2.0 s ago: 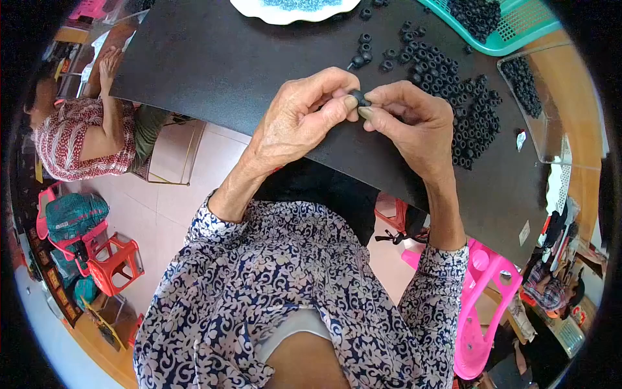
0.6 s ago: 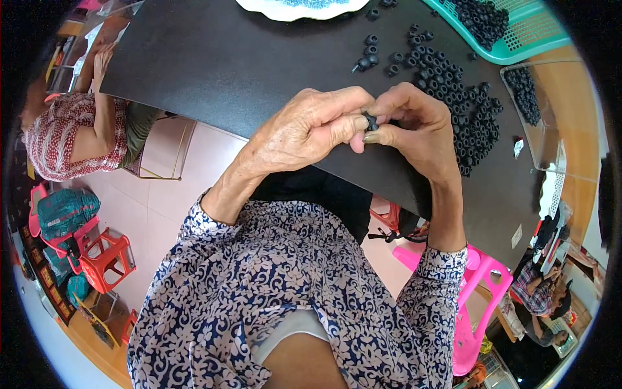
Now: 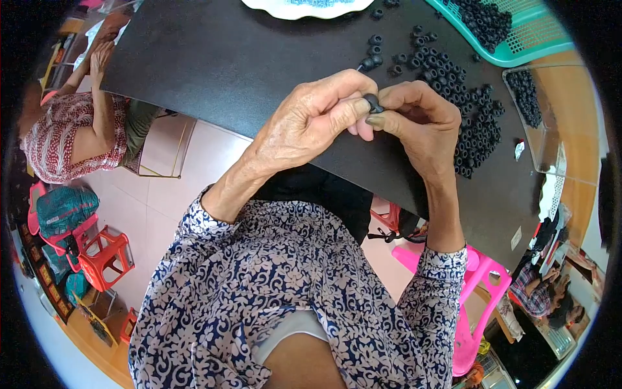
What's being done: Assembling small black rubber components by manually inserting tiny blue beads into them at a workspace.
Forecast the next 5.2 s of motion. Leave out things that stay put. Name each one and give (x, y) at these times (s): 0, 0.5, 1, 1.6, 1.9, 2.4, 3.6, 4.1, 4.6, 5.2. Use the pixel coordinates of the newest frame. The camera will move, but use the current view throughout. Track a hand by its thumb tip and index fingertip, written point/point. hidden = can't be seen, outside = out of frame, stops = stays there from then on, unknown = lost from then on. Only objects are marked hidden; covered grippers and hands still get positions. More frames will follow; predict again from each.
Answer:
black rubber cap: (370, 101) (369, 101) (374, 119) (367, 109) (367, 106) (370, 111) hidden hidden hidden hidden
small black rubber insert: (378, 110) (379, 109) (380, 126) (374, 113) (374, 111) hidden hidden hidden hidden hidden
left hand: (369, 106)/(373, 105) (362, 99)/(372, 100) (369, 120)/(378, 115) (363, 111)/(372, 114) (362, 105)/(373, 110) (367, 107)/(376, 114) (360, 102)/(366, 102) (362, 106)/(370, 112) (361, 110)/(369, 114) (361, 101)/(368, 104)
right hand: (370, 122)/(382, 105) (373, 120)/(382, 102) (373, 134)/(386, 116) (370, 129)/(383, 111) (379, 117)/(385, 98) (377, 111)/(378, 99) (479, 81)/(475, 74) (432, 66)/(431, 56) (434, 64)/(431, 48) (414, 79)/(415, 57)

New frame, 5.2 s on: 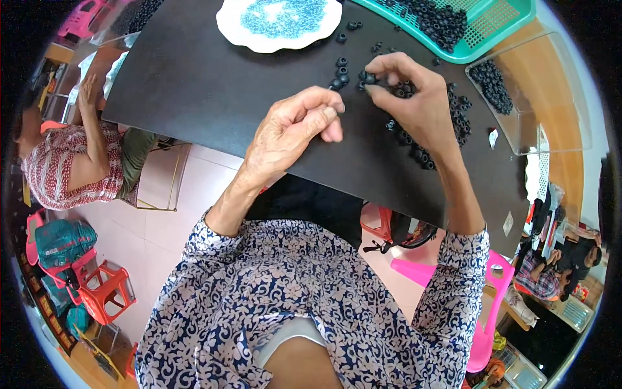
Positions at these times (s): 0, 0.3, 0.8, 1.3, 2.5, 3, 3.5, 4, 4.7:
black rubber cap: (370, 79) (345, 107) (336, 108) (327, 105) (327, 102) (330, 89) (329, 89) (326, 92) (327, 105)
tiny blue bead: hidden hidden hidden hidden hidden (337, 84) (335, 87) (330, 96) (333, 106)
left hand: (334, 113)/(342, 116) (334, 109)/(337, 103) (326, 105)/(340, 108) (320, 107)/(331, 106) (321, 107)/(328, 97) (319, 92)/(329, 85) (322, 93)/(328, 85) (316, 94)/(326, 86) (316, 102)/(332, 97)
right hand: (379, 89)/(376, 70) (353, 115)/(350, 95) (345, 119)/(342, 99) (344, 72)/(336, 63) (312, 29)/(312, 21) (354, 90)/(354, 86) (353, 95)/(356, 93) (345, 104)/(342, 100) (331, 119)/(331, 95)

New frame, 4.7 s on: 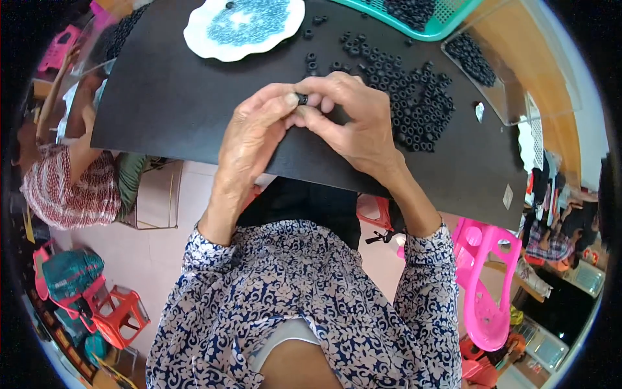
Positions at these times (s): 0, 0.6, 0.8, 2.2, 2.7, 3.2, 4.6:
black rubber cap: (301, 99) (308, 105) (314, 105) (317, 103) (321, 109) (322, 112) (330, 124)
tiny blue bead: (308, 99) (311, 105) (317, 105) (321, 104) hidden hidden hidden
small black rubber insert: hidden hidden hidden (337, 108) (332, 115) (332, 115) (335, 129)
left hand: (290, 97)/(306, 91) (300, 103)/(310, 100) (307, 104)/(314, 102) (309, 104)/(317, 101) (315, 109)/(322, 109) (319, 113)/(325, 110) (326, 123)/(334, 121)
right hand: (308, 112)/(304, 88) (371, 64)/(369, 54) (372, 65)/(369, 56) (342, 119)/(341, 101) (336, 125)/(340, 110) (336, 125)/(337, 108) (327, 140)/(333, 120)

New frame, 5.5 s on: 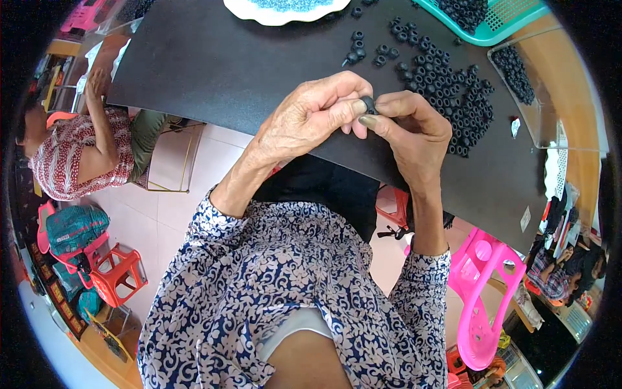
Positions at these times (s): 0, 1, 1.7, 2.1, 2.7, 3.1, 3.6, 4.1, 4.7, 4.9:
black rubber cap: (367, 104) (365, 101) (370, 115) (370, 117) (368, 104) (369, 109) (369, 109) (361, 101) (367, 102) (367, 99)
left hand: (362, 104)/(366, 107) (364, 101)/(366, 103) (367, 113)/(374, 114) (370, 116)/(374, 115) (366, 100)/(377, 107) (368, 108)/(375, 113) (366, 114)/(374, 108) (354, 99)/(363, 108) (360, 96)/(367, 113) (360, 93)/(368, 108)
right hand: (367, 122)/(377, 110) (370, 118)/(378, 108) (366, 135)/(378, 101) (362, 129)/(382, 104) (369, 124)/(384, 100) (370, 120)/(381, 100) (373, 115)/(381, 94) (366, 123)/(371, 92) (372, 114)/(374, 99) (372, 112)/(374, 96)

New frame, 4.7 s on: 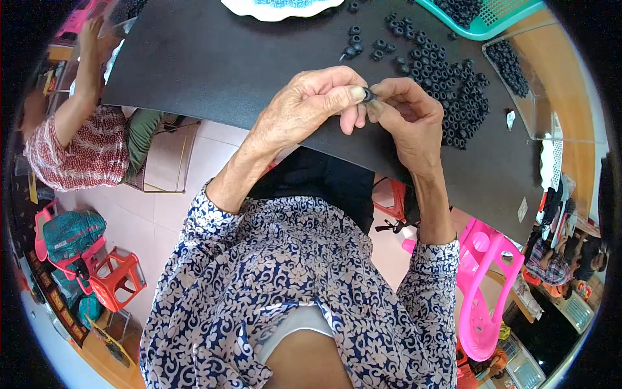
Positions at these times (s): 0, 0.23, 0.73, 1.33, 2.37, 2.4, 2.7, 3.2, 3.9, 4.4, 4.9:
black rubber cap: hidden hidden hidden hidden (362, 72) (360, 73) (358, 68) (360, 82) (345, 71) (352, 75) (353, 76)
left hand: (360, 89)/(367, 105) (360, 85)/(367, 100) (356, 93)/(360, 104) (358, 80)/(365, 92) (353, 75)/(357, 66) (352, 75)/(357, 66) (348, 71)/(360, 64) (354, 82)/(362, 78) (339, 73)/(347, 75) (345, 80)/(351, 79) (347, 81)/(350, 80)
right hand: (371, 106)/(373, 92) (372, 104)/(373, 88) (359, 116)/(361, 95) (505, 65)/(503, 60) (372, 80)/(372, 58) (369, 81)/(368, 59) (371, 90)/(369, 55) (366, 95)/(369, 74) outside outside outside

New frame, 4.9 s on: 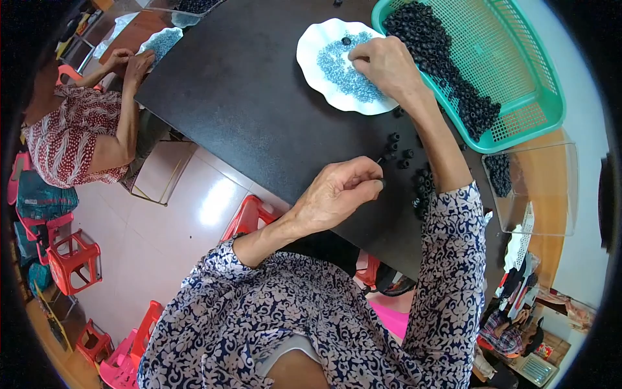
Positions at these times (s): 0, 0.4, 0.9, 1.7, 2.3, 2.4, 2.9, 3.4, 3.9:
black rubber cap: (382, 183) (376, 182) (359, 172) (375, 176) (372, 174) (373, 175) stops
tiny blue bead: hidden (367, 68) (369, 182) (379, 180) (373, 176) (374, 177) (374, 181) (377, 179) hidden
small black rubber insert: hidden hidden hidden hidden hidden hidden (422, 130) (410, 160) (384, 186)
left hand: (377, 187)/(378, 184) (370, 187)/(375, 184) (353, 169)/(362, 170) (370, 174)/(376, 175) (367, 175)/(373, 173) (367, 176)/(374, 174) (367, 180)/(374, 178) stops
right hand: (362, 58)/(358, 52) (375, 75)/(374, 65) (376, 187)/(377, 176) (384, 185)/(384, 177) (454, 139)/(453, 133) (456, 140)/(454, 132) (433, 134)/(432, 123) (414, 166)/(416, 155) (385, 197)/(391, 184)

